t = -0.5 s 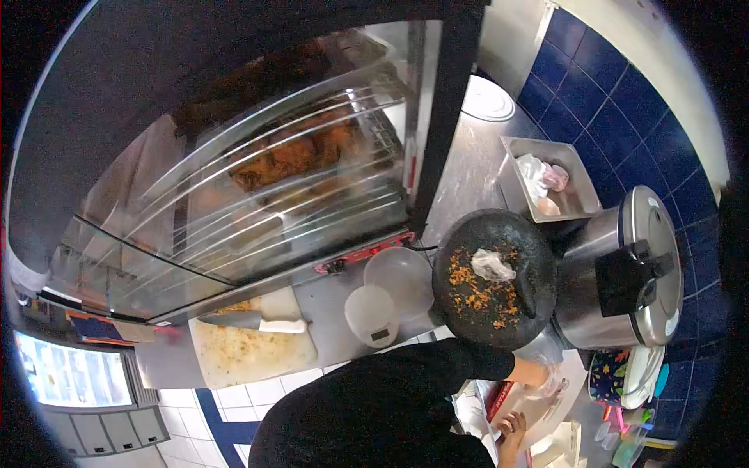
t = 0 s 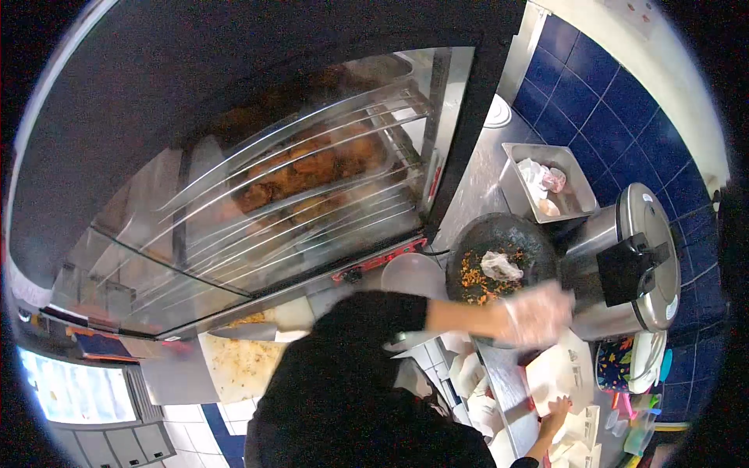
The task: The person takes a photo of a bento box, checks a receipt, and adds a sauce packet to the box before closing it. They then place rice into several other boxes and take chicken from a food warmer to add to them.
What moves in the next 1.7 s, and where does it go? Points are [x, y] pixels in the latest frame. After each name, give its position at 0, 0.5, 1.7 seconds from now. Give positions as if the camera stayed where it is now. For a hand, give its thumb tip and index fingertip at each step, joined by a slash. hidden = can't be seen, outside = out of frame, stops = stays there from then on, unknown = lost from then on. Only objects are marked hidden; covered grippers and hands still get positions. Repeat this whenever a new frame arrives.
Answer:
sliding glass door of food warmer: [302, 193] [289, 196] [121, 298]
metal tray of fried chicken: [310, 171] [310, 171] [305, 187]
left hand: [544, 329]/[553, 323] [412, 192]/[424, 177] [315, 224]/[312, 176]
right hand: [550, 406]/[552, 397] [403, 385]/[396, 380] [408, 394]/[401, 393]

